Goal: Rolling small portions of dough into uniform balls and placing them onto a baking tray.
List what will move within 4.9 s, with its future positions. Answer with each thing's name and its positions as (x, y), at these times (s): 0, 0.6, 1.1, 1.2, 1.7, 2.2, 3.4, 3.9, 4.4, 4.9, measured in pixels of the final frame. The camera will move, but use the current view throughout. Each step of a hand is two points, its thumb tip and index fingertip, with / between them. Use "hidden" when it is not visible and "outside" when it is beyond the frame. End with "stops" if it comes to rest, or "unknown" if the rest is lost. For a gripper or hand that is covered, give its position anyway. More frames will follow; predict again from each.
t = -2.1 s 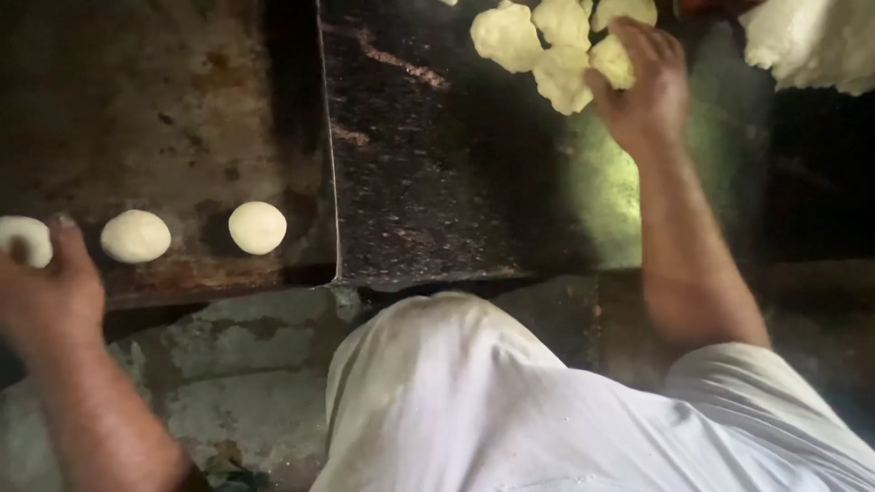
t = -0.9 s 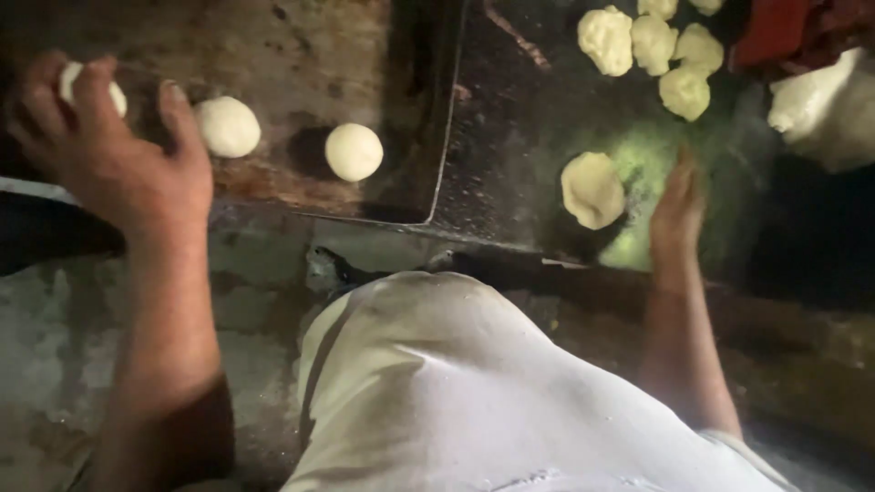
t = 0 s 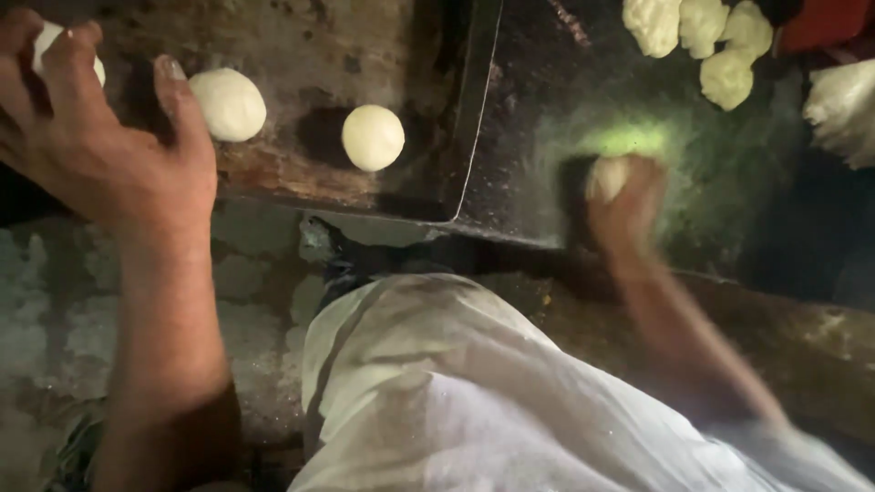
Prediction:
smooth dough ball: (66, 57) (66, 77) (67, 87) (75, 94) (58, 67) (73, 84) (106, 103) (106, 103) (106, 103) (170, 123)
small dough portion: (607, 178) (575, 126) (579, 187) (621, 140) (589, 113) (534, 124) (15, 67) outside stops
left hand: (132, 99)/(81, 52) (130, 122)/(88, 75) (119, 111)/(75, 77) (127, 115)/(82, 77) (120, 107)/(91, 80) (55, 108)/outside (31, 95)/outside outside (99, 93)/(34, 32) (219, 160)/(185, 58)
right hand: (599, 177)/(617, 155) (564, 109)/(575, 106) (568, 178)/(583, 156) (606, 136)/(623, 117) (568, 113)/(593, 89) (534, 147)/(555, 95) (638, 187)/(636, 175) (618, 199)/(624, 180) (613, 192)/(618, 186) (612, 196)/(613, 188)

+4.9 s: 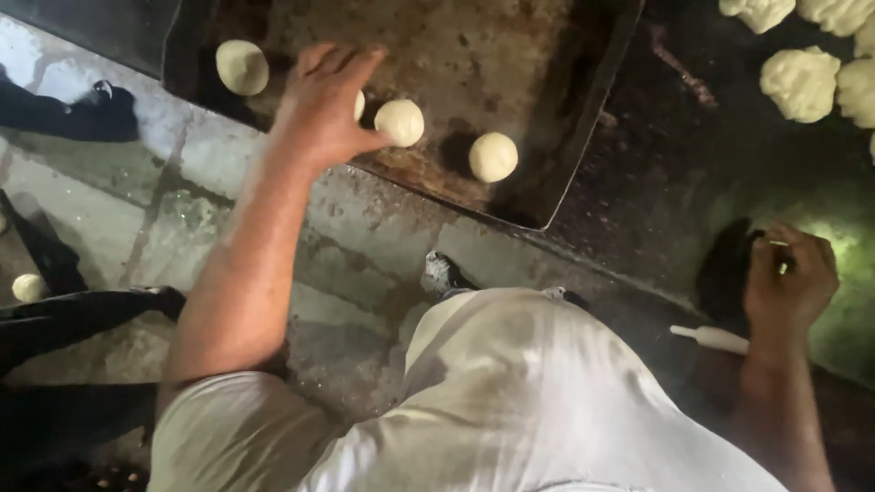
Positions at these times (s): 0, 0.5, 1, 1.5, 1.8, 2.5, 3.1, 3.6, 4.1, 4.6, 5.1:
smooth dough ball: (399, 123) (399, 123) (399, 123) (399, 123) (407, 56) (817, 89) outside (727, 75) (504, 81) stops
smooth dough ball: (492, 156) (492, 156) (492, 156) (486, 132) (500, 156) (500, 156) (500, 156) (500, 156) (500, 156) (500, 156) (509, 145)
left hand: (381, 135)/(380, 51) (495, 185)/(523, 110) (499, 183)/(519, 97) (345, 72)/(333, 27) (327, 44)/outside outside outside (578, 4)/outside (263, 111)/(277, 45) (267, 169)/(259, 125) (385, 174)/(390, 124)
right hand: (773, 248)/(775, 239) (766, 249)/(770, 238) (785, 250)/(787, 233) (446, 146)/(436, 89) (405, 97)/(388, 64) (797, 185)/outside outside (674, 215)/(815, 145) (549, 106)/(559, 37) (519, 116)/(508, 87) (492, 184)/(474, 156)

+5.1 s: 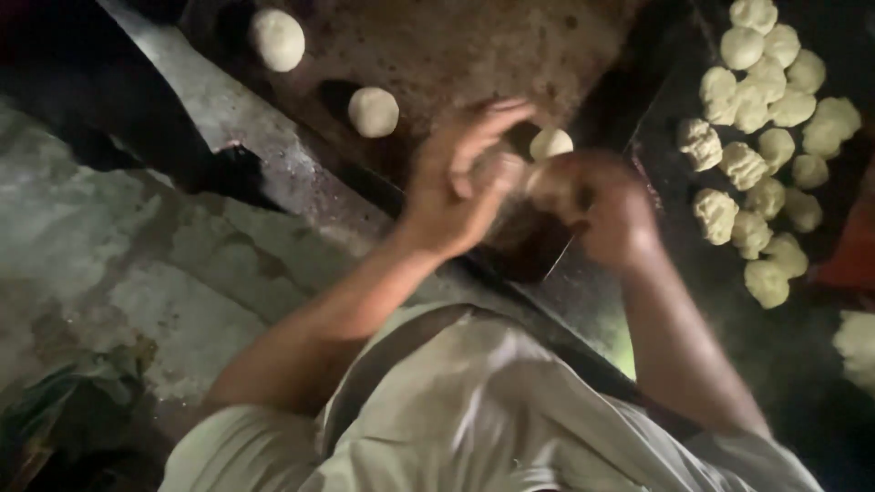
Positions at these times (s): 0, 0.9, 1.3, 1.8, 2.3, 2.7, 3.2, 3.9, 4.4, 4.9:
smooth dough ball: (373, 111) (373, 111) (373, 111) (373, 111) (373, 111) (373, 111) (373, 111) (672, 46) (707, 107) (744, 173)
smooth dough ball: (544, 184) outside outside (758, 211) (551, 160) (453, 212) stops
left hand: (513, 164)/(519, 121) outside outside (661, 76)/outside (308, 22)/outside (191, 112)/(195, 56) (218, 128)/(210, 90) (561, 77)/outside (763, 146)/(858, 64) (725, 146)/outside
right hand: (530, 214)/(518, 184) outside outside (701, 260)/(813, 193) (518, 183)/(563, 127) (454, 231)/(432, 165) (419, 187)/(384, 122) (635, 90)/(705, 31) outside (755, 264)/(840, 195)

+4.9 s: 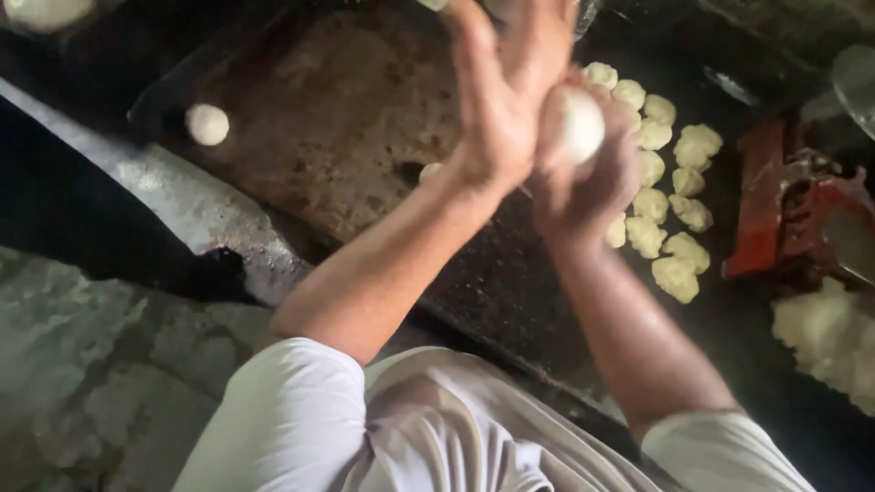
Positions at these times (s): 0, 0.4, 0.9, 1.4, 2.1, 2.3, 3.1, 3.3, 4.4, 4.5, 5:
smooth dough ball: (577, 126) (548, 72) (468, 112) (460, 129) stops
small dough portion: (206, 124) (206, 124) (206, 124) (206, 124) (399, 72) (523, 78) (648, 76) (577, 103) outside (490, 49) (482, 86)
left hand: (487, 67)/outside (403, 52)/outside (175, 87)/(219, 59) outside (244, 65)/outside (337, 28)/outside (485, 33)/outside outside (91, 41)/outside (70, 62)/outside outside
right hand: (543, 144)/(587, 91) (465, 57)/(507, 2) (452, 119)/(452, 81) (215, 145)/(184, 106) (261, 89)/(275, 1) (432, 24)/outside (587, 57)/(593, 25) (499, 109)/(541, 66) outside (430, 36)/(450, 21) (421, 80)/(421, 57)

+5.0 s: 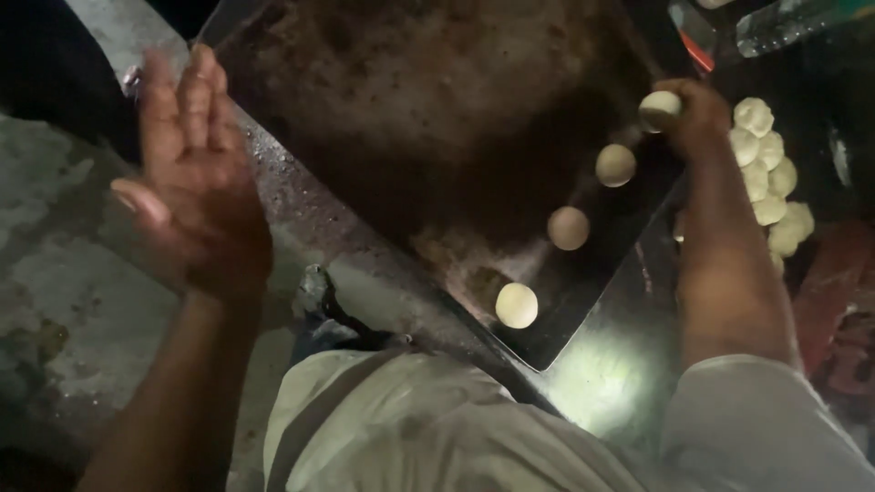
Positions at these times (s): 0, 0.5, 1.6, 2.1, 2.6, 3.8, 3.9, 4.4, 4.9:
smooth dough ball: (567, 227) (567, 227) (567, 227) (578, 223) (622, 232) stops
smooth dough ball: (517, 305) (517, 305) (517, 305) (517, 305) (541, 319) (619, 311) (632, 315) (645, 337) (645, 337)
small dough portion: (660, 109) (654, 115) (678, 127) stops
lumpy dough portion: (718, 314) (718, 314) (718, 314) (718, 314) (718, 314) (718, 314) (716, 301) (767, 323) (692, 396)
left hand: outside/(116, 70) (163, 191)/(154, 64) (204, 200)/(238, 95) (306, 204)/(325, 107) (571, 307)/(571, 255) (614, 340)/(621, 282) (628, 327)/(636, 268) (648, 288)/(654, 250) (678, 309)/(665, 283)
right hand: (644, 119)/(659, 87) (731, 107)/(748, 72) (684, 135)/(657, 143) (573, 229)/(596, 184) (540, 354)/(562, 295) (739, 363)/(761, 346) (748, 330)/(773, 315) (821, 340)/(823, 332) (803, 425)/(804, 413)

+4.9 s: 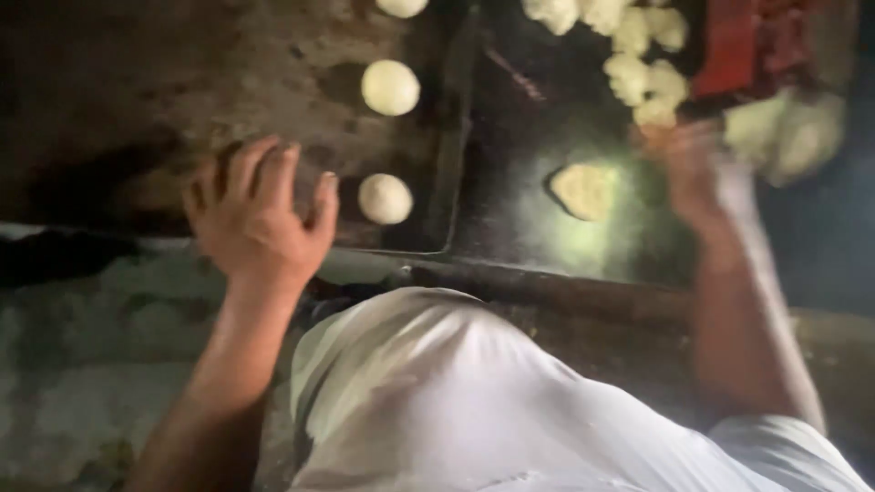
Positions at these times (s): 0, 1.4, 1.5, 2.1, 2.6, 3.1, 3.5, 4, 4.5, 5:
lumpy dough portion: (584, 191) (551, 164) (542, 212) (631, 90) (741, 67) outside (681, 79) outside outside outside
left hand: (326, 173)/(293, 156) (574, 258)/(565, 142) (645, 191)/(636, 57) (804, 169)/(838, 49) (825, 210)/outside outside outside unknown
right hand: (688, 151)/(688, 136) (560, 264)/(625, 198) (611, 330)/(648, 231) (666, 150)/(731, 51) (856, 340)/outside (837, 136)/(819, 65) (745, 438)/outside outside unknown

